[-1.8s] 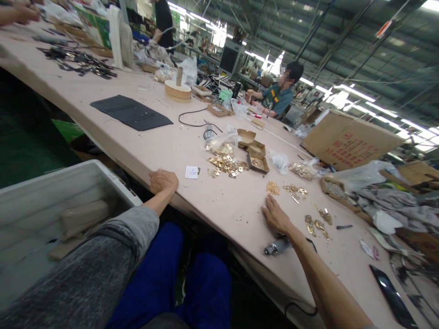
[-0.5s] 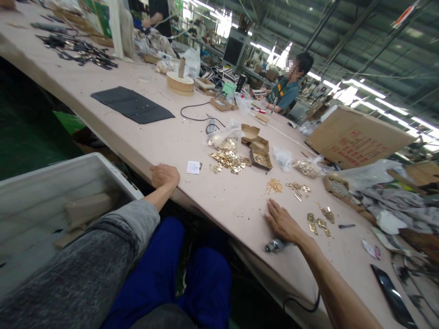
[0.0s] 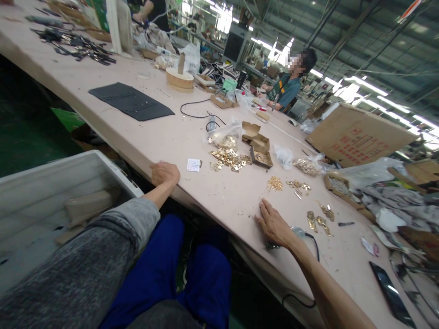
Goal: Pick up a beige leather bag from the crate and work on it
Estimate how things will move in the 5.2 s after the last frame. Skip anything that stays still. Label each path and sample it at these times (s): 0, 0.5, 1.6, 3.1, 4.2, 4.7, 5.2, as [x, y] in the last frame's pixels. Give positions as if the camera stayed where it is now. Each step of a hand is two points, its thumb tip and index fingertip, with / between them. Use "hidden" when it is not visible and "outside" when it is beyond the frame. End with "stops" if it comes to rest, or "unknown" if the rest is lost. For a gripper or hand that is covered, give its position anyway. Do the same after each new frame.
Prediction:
right hand: [257, 217]/[260, 204] [263, 207]/[266, 197] [266, 213]/[269, 203] [267, 212]/[267, 201] [277, 201]/[276, 191] [271, 196]/[271, 190] [266, 202]/[269, 193]

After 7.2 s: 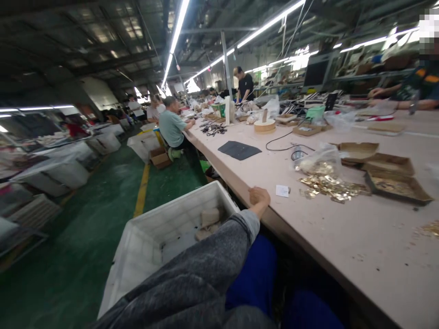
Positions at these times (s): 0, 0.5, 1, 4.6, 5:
left hand: [261, 184]/[255, 186] [239, 248]/[238, 245] [259, 236]/[255, 233] [287, 280]/[308, 301] [263, 301]/[260, 296]

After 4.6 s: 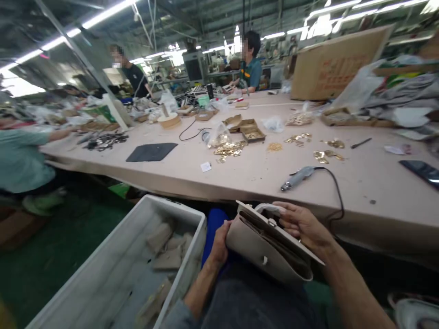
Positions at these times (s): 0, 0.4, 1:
beige leather handbag: [269, 247] [255, 260] [266, 269]
left hand: [227, 217]/[243, 219] [223, 245]/[222, 246] [262, 253]/[254, 240]
right hand: [280, 212]/[275, 206] [247, 221]/[242, 218] [250, 227]/[245, 222]

